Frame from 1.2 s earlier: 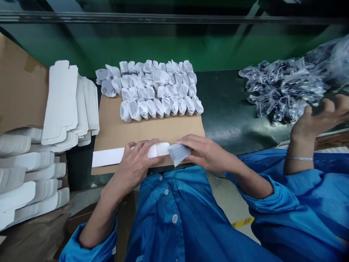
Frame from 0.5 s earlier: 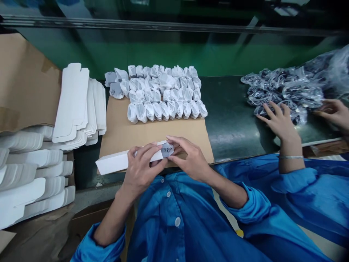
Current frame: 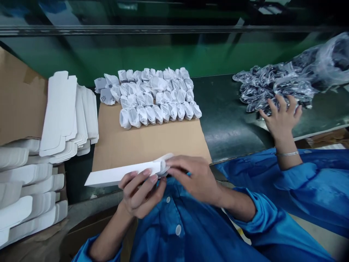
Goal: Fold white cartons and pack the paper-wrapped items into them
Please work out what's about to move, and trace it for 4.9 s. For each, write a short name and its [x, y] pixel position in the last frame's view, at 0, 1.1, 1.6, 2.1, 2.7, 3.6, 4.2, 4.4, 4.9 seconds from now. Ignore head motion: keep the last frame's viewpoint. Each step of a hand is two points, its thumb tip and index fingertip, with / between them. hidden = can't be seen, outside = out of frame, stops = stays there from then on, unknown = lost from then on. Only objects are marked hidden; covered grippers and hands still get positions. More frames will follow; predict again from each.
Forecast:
white carton: [127, 174] [181, 139] [226, 113] [226, 113] hidden hidden hidden hidden hidden
white carton: [59, 113] [59, 113] [58, 108] [157, 159] [167, 159] [148, 174] [148, 176] [148, 179] [146, 181]
left hand: [157, 176]/[164, 185] [133, 135]/[122, 116] [69, 128]/[71, 128] [139, 182]/[102, 161] [139, 165]/[138, 159] [156, 164]/[142, 148] [158, 172]/[150, 159] [159, 169]/[146, 155] [157, 172]/[135, 143]
right hand: [165, 172]/[161, 171] [203, 120]/[204, 126] [186, 122]/[183, 114] [163, 163]/[163, 159] [168, 167]/[158, 149] [154, 166]/[144, 155] [156, 134]/[152, 144] [144, 161]/[145, 153] [147, 162]/[141, 159]

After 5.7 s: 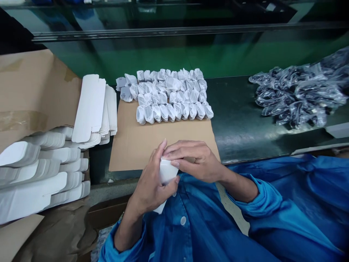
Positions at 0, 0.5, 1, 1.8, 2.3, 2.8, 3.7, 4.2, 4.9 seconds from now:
white carton: [167, 177] [163, 177] [139, 156] [133, 158] [133, 157] [128, 158] [127, 158] [136, 163] [231, 122]
paper-wrapped item: [141, 115] [141, 115] [159, 126] [183, 140] [171, 154] [163, 151] [160, 144] hidden hidden
white carton: [89, 108] [89, 108] [89, 108] [89, 108] [89, 108] [89, 108] [89, 108] [89, 108] [82, 101]
left hand: [177, 176]/[164, 140] [172, 170]/[158, 142] [118, 145]/[109, 137] [159, 155]/[164, 142] [158, 160]/[166, 163] [155, 159]/[162, 162] [150, 155]/[150, 141] [156, 165]/[156, 160] [87, 125]/[90, 125]
right hand: [172, 165]/[163, 164] [170, 168]/[156, 163] [133, 118]/[136, 122] [188, 147]/[184, 134] [176, 156]/[169, 148] [167, 154]/[157, 140] [161, 141]/[160, 134] [161, 160]/[154, 145] [184, 132]/[180, 115]

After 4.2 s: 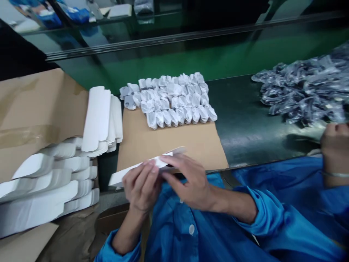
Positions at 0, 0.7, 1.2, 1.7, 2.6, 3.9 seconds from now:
white carton: [143, 170] [238, 125] [238, 125] hidden hidden hidden
white carton: [97, 119] [94, 112] [167, 166] [179, 161] [165, 170] [172, 170]
left hand: [163, 171]/[162, 167] [97, 135]/[100, 134] [141, 162]/[132, 154] [150, 164]/[153, 160] [172, 161]/[163, 151] [178, 167]/[166, 140]
right hand: [167, 166]/[160, 152] [189, 137]/[184, 121] [182, 167]/[173, 158] [182, 168]/[174, 152] [178, 138]/[171, 139] [174, 161]/[167, 158]

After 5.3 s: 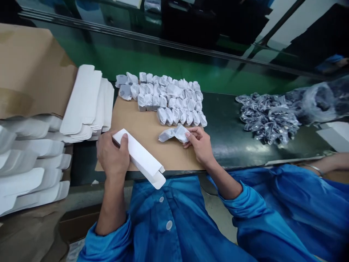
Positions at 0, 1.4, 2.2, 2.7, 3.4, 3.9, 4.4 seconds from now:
white carton: [139, 157] [141, 153] [138, 156] [142, 158] [222, 138] stops
paper-wrapped item: [182, 134] [186, 139] [174, 147] hidden hidden hidden hidden
white carton: [81, 99] [81, 99] [81, 99] [81, 99] [81, 94] [161, 121] [172, 154]
left hand: [124, 135]/[117, 131] [159, 156]/[171, 151] [161, 158]/[172, 154] [165, 158]/[178, 152] [86, 118]/[88, 115] [172, 166]/[173, 151] [147, 151]/[145, 144]
right hand: [186, 132]/[186, 132] [188, 147]/[187, 135] [177, 151]/[174, 138] [165, 152]/[164, 131] [225, 116]/[223, 107] [168, 126]/[169, 108] [167, 166]/[166, 141]

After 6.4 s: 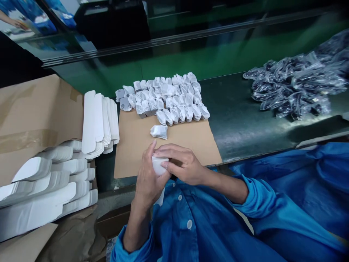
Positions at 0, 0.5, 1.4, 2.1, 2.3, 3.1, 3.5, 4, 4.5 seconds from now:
paper-wrapped item: [159, 132] [159, 132] [159, 132] [154, 133] [159, 138] [180, 156] [175, 154] hidden hidden
white carton: [159, 171] [158, 173] [155, 175] [141, 167] [142, 154] [146, 157] [143, 163] [181, 149] [233, 129]
white carton: [92, 122] [92, 122] [92, 122] [92, 122] [92, 122] [92, 122] [92, 122] [92, 122] [129, 123]
left hand: [168, 164]/[154, 141] [170, 173]/[147, 147] [169, 174]/[155, 159] [122, 151]/[119, 145] [125, 151]/[110, 142] [166, 162]/[174, 164] [167, 162]/[175, 162] [126, 142]/[106, 127] [137, 152]/[132, 140]
right hand: [163, 164]/[153, 158] [166, 177]/[158, 155] [167, 179]/[164, 173] [154, 137]/[148, 132] [155, 137]/[151, 138] [184, 159]/[178, 151] [179, 159]/[174, 144] unknown

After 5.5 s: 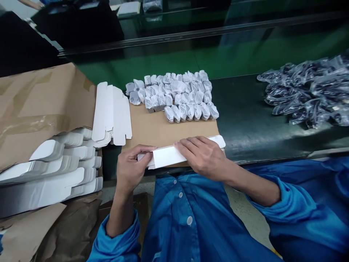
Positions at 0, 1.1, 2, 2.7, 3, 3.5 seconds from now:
white carton: [180, 153] [170, 160] [170, 165] [170, 167] [172, 165] [174, 171]
left hand: [149, 151]/[152, 146] [177, 157]/[167, 140] [180, 159]/[161, 145] [179, 162]/[165, 141] [181, 162]/[167, 137] [182, 166]/[170, 139]
right hand: [186, 153]/[178, 142] [181, 138]/[174, 132] [170, 144]/[171, 139] [172, 151]/[166, 151] [172, 148]/[169, 149] [174, 160]/[169, 155]

